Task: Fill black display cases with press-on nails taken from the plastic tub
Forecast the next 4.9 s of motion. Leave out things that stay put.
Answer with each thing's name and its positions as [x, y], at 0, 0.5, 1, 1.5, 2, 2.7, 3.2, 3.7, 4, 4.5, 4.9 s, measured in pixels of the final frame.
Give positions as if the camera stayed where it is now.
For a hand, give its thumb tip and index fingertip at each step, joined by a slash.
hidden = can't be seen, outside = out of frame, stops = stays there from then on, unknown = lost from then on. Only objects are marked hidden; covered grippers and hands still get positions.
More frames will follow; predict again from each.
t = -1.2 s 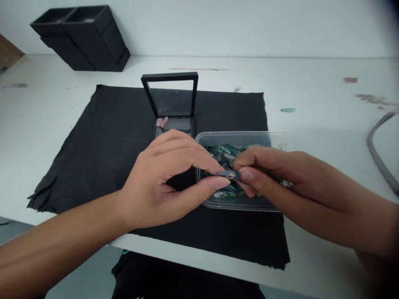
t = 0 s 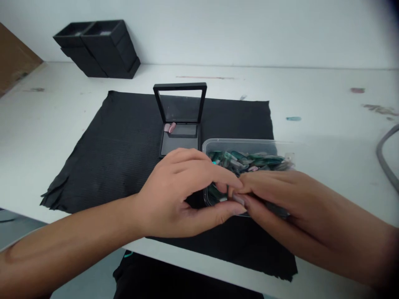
clear plastic tub of press-on nails: [248, 173] [247, 180] [281, 122] stops
pink press-on nail: [238, 199] [221, 167] [210, 157] [219, 169] [209, 248] [209, 248] [212, 240] [213, 200] [214, 174] [211, 185] [216, 192]
pale grey press-on nail: hidden hidden hidden [216, 174] [222, 227] [229, 203] [264, 190] hidden hidden hidden hidden
left hand: [249, 209]/[240, 190] [226, 174]/[204, 177] [217, 171]/[187, 178] [214, 183]/[200, 193] [201, 159]/[196, 165] [217, 274]/[219, 252] [215, 252]/[214, 242] [226, 221]/[223, 206] [211, 172]/[218, 166] [211, 179]/[209, 184] [220, 187]/[218, 179]
right hand: [237, 200]/[255, 215] [233, 219]/[237, 206] [283, 131]/[289, 122] [209, 187]/[211, 154] [209, 183]/[203, 156] [234, 199]/[234, 202] [261, 176]/[265, 174] [259, 156]/[275, 119] [213, 174]/[213, 163] [214, 181]/[198, 166] [198, 195]/[192, 174]

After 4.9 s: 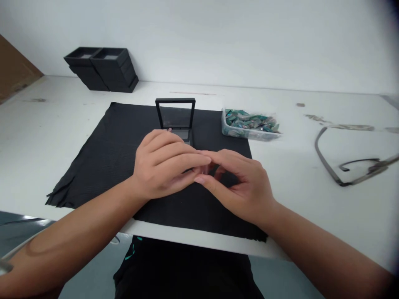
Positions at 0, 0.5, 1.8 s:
pink press-on nail: [206, 169] [206, 159] [176, 134]
left hand: [209, 166]/[207, 161] [156, 112]/[137, 81] [162, 132]/[168, 119]
right hand: [194, 175]/[189, 159] [200, 164]/[195, 153] [179, 134]/[175, 133]

